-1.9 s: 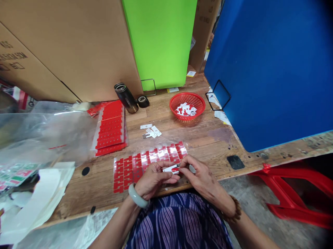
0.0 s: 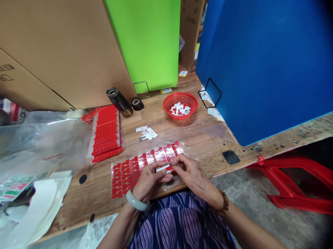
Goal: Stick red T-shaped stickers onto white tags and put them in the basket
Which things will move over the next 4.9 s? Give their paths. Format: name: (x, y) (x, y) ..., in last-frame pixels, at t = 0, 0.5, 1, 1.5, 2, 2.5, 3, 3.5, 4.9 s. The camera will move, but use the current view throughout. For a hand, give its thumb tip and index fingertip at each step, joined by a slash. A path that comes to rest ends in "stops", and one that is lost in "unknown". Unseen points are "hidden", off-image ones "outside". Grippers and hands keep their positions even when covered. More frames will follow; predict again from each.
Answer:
white tag: (164, 168) (164, 169) (164, 170) (164, 170) (162, 171) (162, 174) (163, 171) (171, 117) hidden
white tag: (144, 137) (144, 137) (144, 137) (144, 137) (144, 137) (144, 137) (144, 137) (144, 137) (158, 154)
red T-shaped sticker: (170, 167) (170, 167) (169, 168) (170, 169) (169, 170) (167, 174) (168, 171) hidden hidden
left hand: (170, 170)/(167, 165) (169, 171)/(167, 165) (169, 171)/(167, 166) (169, 172)/(167, 167) (167, 173)/(166, 168) (169, 175)/(168, 170) (167, 170)/(166, 167) (158, 165)/(157, 160) (154, 157)/(157, 161)
right hand: (175, 166)/(174, 169) (175, 165)/(173, 167) (175, 166)/(173, 167) (175, 167)/(173, 167) (179, 156)/(177, 158) (165, 168)/(170, 171) (166, 167)/(170, 169) (166, 122)/(167, 119) (153, 157)/(156, 158)

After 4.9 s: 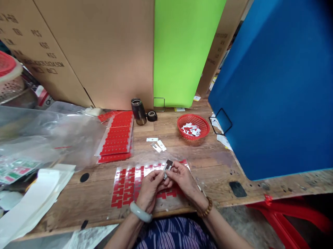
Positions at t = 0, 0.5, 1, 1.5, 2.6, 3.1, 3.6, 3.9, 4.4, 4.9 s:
white tag: (168, 169) (180, 192) (184, 194) (173, 165) (176, 157) (176, 158) (174, 155) (173, 159) (165, 180) (168, 184)
red T-shaped sticker: hidden hidden hidden hidden hidden (184, 169) (185, 172) (188, 173) (174, 179) (173, 183)
left hand: (167, 171)/(167, 175) (180, 190)/(180, 196) (184, 194)/(184, 196) (174, 163)/(174, 165) (177, 156)/(177, 158) (177, 156)/(177, 158) (175, 154)/(173, 156) (175, 158)/(174, 158) (167, 185)/(168, 176) (171, 189)/(170, 180)
right hand: (165, 171)/(166, 172) (184, 192)/(183, 183) (187, 193)/(187, 187) (188, 162)/(185, 163) (187, 165)/(185, 169) (190, 172)/(187, 176) (191, 174)/(190, 178) (195, 175)/(196, 175) (180, 177)/(180, 178) (180, 182)/(179, 184)

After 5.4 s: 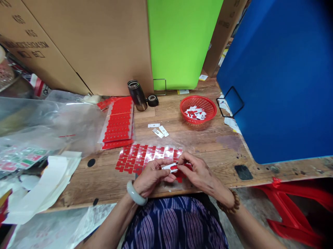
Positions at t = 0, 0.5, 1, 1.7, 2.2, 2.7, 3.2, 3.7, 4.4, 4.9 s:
left hand: (173, 172)/(173, 163) (175, 171)/(174, 163) (177, 169)/(175, 164) (175, 166)/(172, 162) (175, 167)/(171, 163) (176, 168)/(172, 164) (173, 169)/(170, 163) (173, 167)/(169, 162) stops
right hand: (181, 166)/(180, 168) (182, 165)/(180, 168) (181, 166)/(180, 168) (181, 165)/(181, 167) (181, 164)/(180, 166) (180, 164)/(179, 167) (187, 158)/(185, 152) (175, 168)/(176, 163) (176, 164)/(176, 166) (175, 161)/(175, 165)

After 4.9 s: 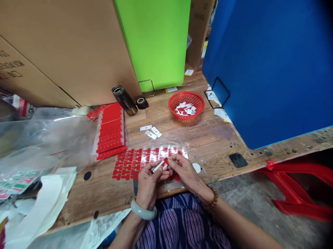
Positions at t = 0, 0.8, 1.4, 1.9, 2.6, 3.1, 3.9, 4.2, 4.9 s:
white tag: (160, 166) (161, 168) (162, 168) (165, 170) (160, 169) (167, 169) (170, 178) stops
red T-shaped sticker: (165, 162) (165, 164) (166, 163) (169, 167) (166, 165) (169, 165) (170, 167) stops
left hand: (166, 165)/(161, 162) (167, 167)/(163, 165) (166, 169)/(163, 164) (169, 173)/(167, 166) (166, 168)/(162, 164) (171, 168)/(168, 172) (174, 169)/(172, 174) stops
right hand: (167, 161)/(169, 165) (165, 161)/(168, 168) (171, 159)/(169, 163) (173, 173)/(173, 163) (170, 168)/(169, 167) (172, 164)/(173, 169) (171, 164)/(172, 172) (172, 164)/(174, 173) (179, 157)/(171, 166)

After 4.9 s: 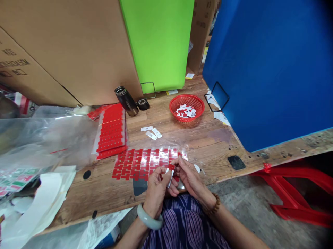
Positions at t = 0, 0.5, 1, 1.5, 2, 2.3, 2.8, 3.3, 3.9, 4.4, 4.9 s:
white tag: (170, 176) (167, 173) (193, 109) hidden hidden hidden hidden hidden hidden hidden hidden
white tag: (151, 136) (151, 136) (151, 136) (151, 136) (152, 136) (153, 136) (166, 162) (178, 170) (176, 169) (178, 153) (182, 152)
red T-shaped sticker: (171, 167) (169, 170) (191, 107) hidden hidden hidden hidden hidden hidden hidden hidden
left hand: (174, 169)/(172, 174) (167, 169)/(165, 177) (163, 169)/(163, 162) (175, 176)/(174, 160) (175, 176)/(174, 160) (161, 163)/(158, 155) (165, 162)/(165, 165) (177, 170)/(179, 174) (178, 167)/(176, 169) (181, 153)/(178, 153) (185, 152)/(182, 153)
right hand: (179, 157)/(172, 166) (169, 176)/(169, 169) (188, 112)/(193, 108) (159, 126)/(158, 126) (147, 134)/(148, 134) (150, 136)/(152, 137) (168, 159)/(166, 153) (181, 170)/(180, 163) (195, 162)/(195, 157) (193, 162)/(190, 164) (193, 161)/(190, 161)

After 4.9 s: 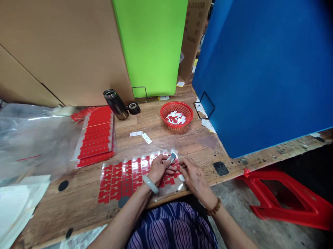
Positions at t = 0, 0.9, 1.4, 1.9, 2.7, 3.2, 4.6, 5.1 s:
white tag: (171, 158) (169, 158) (170, 159) (161, 171) (162, 176) (161, 176) stops
red T-shaped sticker: hidden (177, 171) (180, 173) (172, 169) (168, 174) (166, 174) (165, 174) (164, 172)
left hand: (174, 159)/(170, 160) (172, 158)/(170, 159) (173, 159)/(170, 159) (164, 175)/(163, 168) (169, 180)/(167, 172) (169, 179)/(167, 172) (165, 176)/(163, 172) (165, 175)/(163, 172)
right hand: (182, 168)/(178, 167) (182, 173)/(180, 178) (187, 174)/(187, 177) (176, 169)/(178, 170) (172, 173)/(173, 176) (171, 172)/(171, 175) (169, 169)/(169, 172) (169, 169)/(169, 172)

